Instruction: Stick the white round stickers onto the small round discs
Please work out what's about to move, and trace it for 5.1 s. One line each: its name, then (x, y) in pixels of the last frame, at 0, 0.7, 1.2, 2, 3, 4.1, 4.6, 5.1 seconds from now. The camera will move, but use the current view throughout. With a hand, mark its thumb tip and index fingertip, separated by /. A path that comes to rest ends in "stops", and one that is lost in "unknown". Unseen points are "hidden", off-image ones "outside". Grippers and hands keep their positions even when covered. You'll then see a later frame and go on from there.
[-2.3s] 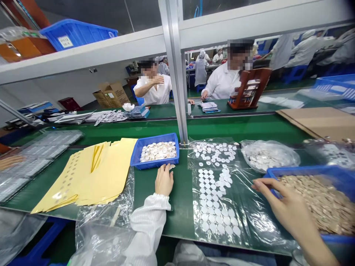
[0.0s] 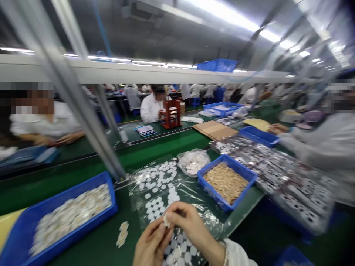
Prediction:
small round gold-edged disc: (166, 220) (157, 230) (158, 232) (159, 232) (158, 233) (153, 241) stops
left hand: (167, 224)/(162, 221) (159, 233)/(157, 220) (160, 235)/(158, 224) (161, 236)/(160, 226) (159, 235)/(156, 224) (149, 244)/(152, 235) stops
right hand: (164, 215)/(165, 220) (163, 229)/(160, 231) (162, 229)/(163, 232) (165, 231)/(165, 234) (165, 237)/(162, 247) (173, 226)/(171, 221) (182, 219)/(182, 223) (184, 228)/(181, 226)

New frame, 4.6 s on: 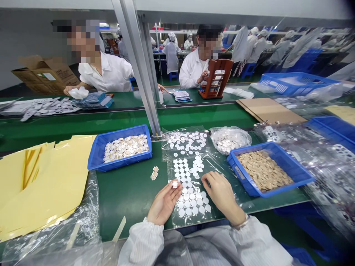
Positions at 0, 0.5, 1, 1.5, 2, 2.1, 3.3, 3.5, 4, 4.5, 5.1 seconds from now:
small round gold-edged disc: (175, 184) (176, 183) (187, 181) (191, 184) (192, 185) (192, 185) (193, 186) (193, 187) (201, 176) hidden hidden
white round sticker: hidden hidden (195, 185) (192, 184) (193, 185) (193, 184) (193, 186) (193, 187) (201, 176) hidden hidden
left hand: (173, 184)/(176, 180) (173, 183)/(176, 179) (184, 178)/(189, 174) (188, 180)/(193, 173) (190, 180)/(197, 177) (188, 178)/(197, 177) (187, 179)/(195, 171) (185, 181)/(194, 173) (187, 195)/(186, 186) (156, 184)/(160, 183) (159, 175)/(160, 173)
right hand: (203, 180)/(202, 183) (202, 186)/(201, 185) (197, 187)/(198, 185) (193, 188)/(194, 184) (190, 190)/(189, 179) (191, 188)/(189, 179) (189, 190)/(192, 182) (189, 192)/(193, 185) (199, 180)/(201, 171) (216, 154)/(218, 149) (205, 170)/(203, 167)

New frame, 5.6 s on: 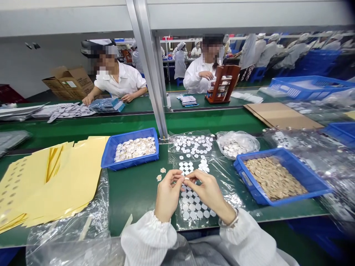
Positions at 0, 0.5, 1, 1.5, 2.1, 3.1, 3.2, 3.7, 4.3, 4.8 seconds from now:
small round gold-edged disc: (185, 178) (186, 177) (187, 179) (187, 182) (189, 182) (186, 184) (186, 184) (186, 169) (187, 171) (182, 170)
white round sticker: hidden hidden hidden hidden hidden hidden hidden (188, 185) (190, 192) (187, 195)
left hand: (184, 177)/(183, 174) (187, 178)/(190, 173) (189, 179)/(191, 174) (188, 183)/(190, 175) (191, 184)/(192, 174) (184, 184)/(184, 178) (184, 184)/(184, 179) (183, 171)/(185, 165) (185, 171)/(187, 165) (180, 167)/(181, 162)
right hand: (186, 181)/(185, 182) (188, 177)/(188, 177) (193, 179)/(190, 181) (193, 181)/(191, 183) (194, 182)/(193, 186) (198, 178)/(203, 177) (200, 176)/(204, 178) (189, 193)/(185, 193) (192, 194)/(190, 190) (189, 201)/(188, 190)

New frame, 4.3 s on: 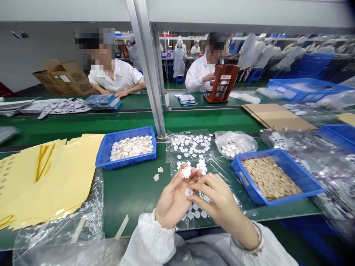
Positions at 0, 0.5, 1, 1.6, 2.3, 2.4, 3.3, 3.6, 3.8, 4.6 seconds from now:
small round gold-edged disc: (187, 171) (183, 170) (187, 173) (182, 174) (181, 164) (182, 166) (176, 163) (178, 164) (178, 165) (172, 181)
white round sticker: (189, 192) (185, 196) (186, 200) (198, 193) (186, 197) (187, 197) (184, 195) (185, 197) (186, 197) (209, 154)
left hand: (183, 171)/(186, 165) (179, 168)/(180, 162) (182, 171)/(184, 165) (177, 172)/(179, 166) (175, 163)/(177, 157) (175, 165)/(177, 158) (172, 161)/(172, 155) (173, 162)/(172, 156) (173, 163)/(173, 157) (169, 183)/(170, 176)
right hand: (190, 195)/(188, 190) (188, 202)/(187, 191) (188, 203)/(187, 197) (200, 197)/(200, 191) (187, 206)/(186, 195) (187, 199)/(187, 195) (200, 189)/(190, 187) (191, 199)/(187, 193) (188, 203)/(186, 193) (210, 153)/(211, 154)

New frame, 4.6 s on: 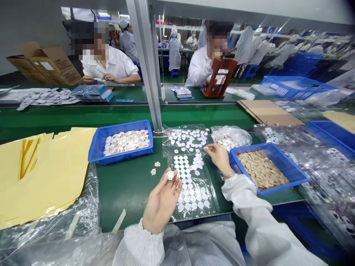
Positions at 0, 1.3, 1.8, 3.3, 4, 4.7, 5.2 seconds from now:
small round gold-edged disc: (170, 175) (178, 175) (186, 164) (186, 168) (197, 177) stops
left hand: (167, 177)/(168, 170) (176, 176)/(177, 171) (183, 165)/(184, 161) (181, 166)/(183, 160) (193, 175)/(195, 169) (196, 177)/(198, 169) (194, 175)/(195, 166)
right hand: (206, 148)/(207, 148) (208, 173)/(204, 174) (187, 187)/(186, 187) (204, 185)/(204, 177) (204, 180)/(199, 173) stops

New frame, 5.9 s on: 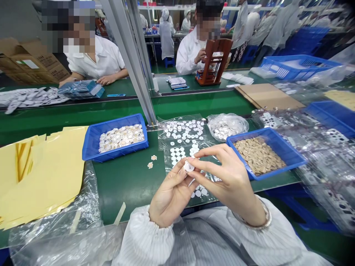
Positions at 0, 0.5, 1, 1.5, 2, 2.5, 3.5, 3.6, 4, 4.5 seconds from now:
left hand: (187, 166)/(186, 159) (188, 164)/(191, 158) (190, 163)/(190, 156) (191, 164)/(190, 155) (189, 162)/(191, 154) (192, 163)/(190, 155) (151, 166)/(151, 164) (151, 166)/(151, 165) (152, 168)/(149, 166) (159, 165)/(155, 165)
right hand: (193, 169)/(188, 163) (190, 168)/(188, 163) (190, 168)/(187, 163) (189, 168)/(189, 161) (191, 168)/(189, 160) (192, 170)/(192, 164) (195, 165)/(194, 166) (193, 165)/(193, 167) (180, 168)/(179, 171) (174, 171)/(173, 170)

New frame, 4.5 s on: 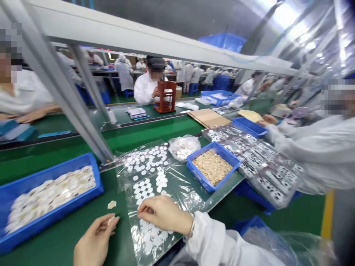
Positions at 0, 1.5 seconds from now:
small round gold-edged disc: (112, 220) (132, 217)
left hand: (120, 215)/(115, 216) (142, 211)/(146, 203)
right hand: (138, 217)/(138, 215) (146, 210)/(144, 212)

